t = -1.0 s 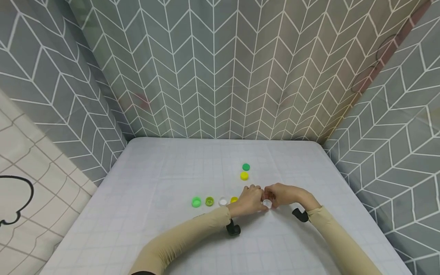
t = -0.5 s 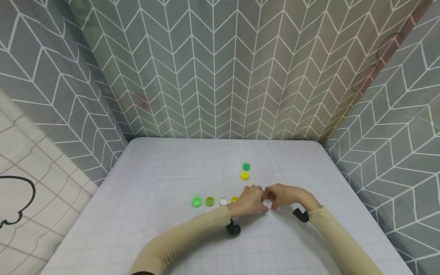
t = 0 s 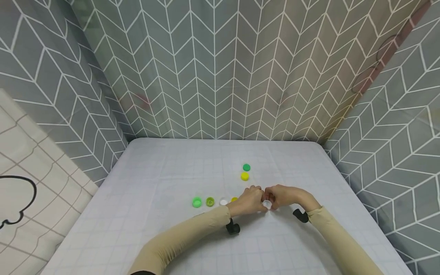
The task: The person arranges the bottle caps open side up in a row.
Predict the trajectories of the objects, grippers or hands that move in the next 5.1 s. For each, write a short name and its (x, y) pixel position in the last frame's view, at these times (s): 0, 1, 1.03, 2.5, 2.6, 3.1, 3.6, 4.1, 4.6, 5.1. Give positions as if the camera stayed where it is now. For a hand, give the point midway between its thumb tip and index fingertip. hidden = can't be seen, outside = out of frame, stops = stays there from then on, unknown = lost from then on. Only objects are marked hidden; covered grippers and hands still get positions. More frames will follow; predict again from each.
left hand: (266, 210) (265, 205) (265, 204) (238, 168) (238, 169) (241, 177) (241, 180) (243, 180) (243, 179) (242, 175)
right hand: (270, 207) (268, 204) (267, 203) (254, 166) (254, 167) (250, 174) (247, 178) (246, 179) (246, 178) (244, 173)

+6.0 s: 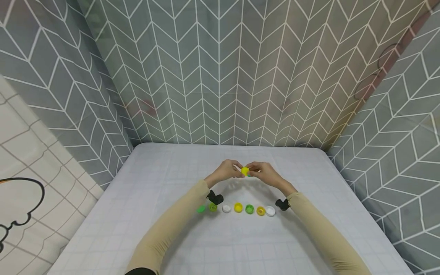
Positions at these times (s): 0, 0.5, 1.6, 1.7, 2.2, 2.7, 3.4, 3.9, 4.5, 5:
large yellow bottle cap: (245, 171) (244, 168) (243, 173) (243, 174) (244, 175) (249, 172) (275, 183) (286, 200) (282, 210) (282, 212)
left hand: (244, 174) (243, 169) (243, 177) (243, 177) (243, 178) (249, 176) (275, 188) (285, 205) (283, 216) (282, 217)
right hand: (246, 171) (244, 170) (243, 175) (243, 176) (244, 176) (251, 174) (277, 187) (288, 204) (286, 214) (286, 215)

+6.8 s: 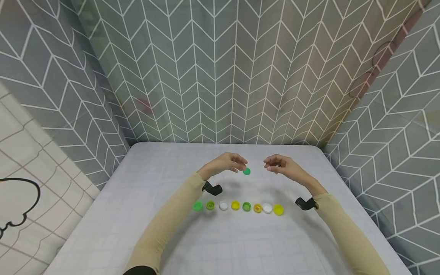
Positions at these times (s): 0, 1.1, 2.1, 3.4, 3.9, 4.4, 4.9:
right hand: (266, 167) (250, 169) stops

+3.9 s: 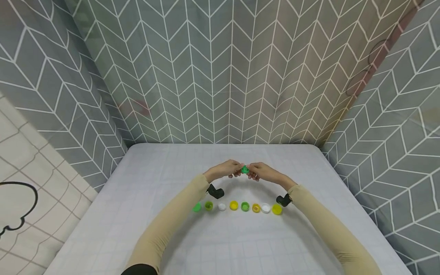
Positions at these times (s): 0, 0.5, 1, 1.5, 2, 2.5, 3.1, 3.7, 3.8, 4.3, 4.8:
emerald green bottle cap: (245, 170) (245, 167) (246, 167) (244, 168) (248, 168) (267, 175) (288, 189) (289, 205) (289, 206) (287, 208) (286, 208)
left hand: (242, 170) (242, 168) (245, 169) (243, 172) (247, 172) (265, 179) (286, 195) (288, 212) (288, 213) stops
right hand: (247, 171) (244, 169) (246, 170) (245, 171) (248, 170) (267, 178) (289, 194) (292, 208) (293, 210) (289, 212) (289, 212)

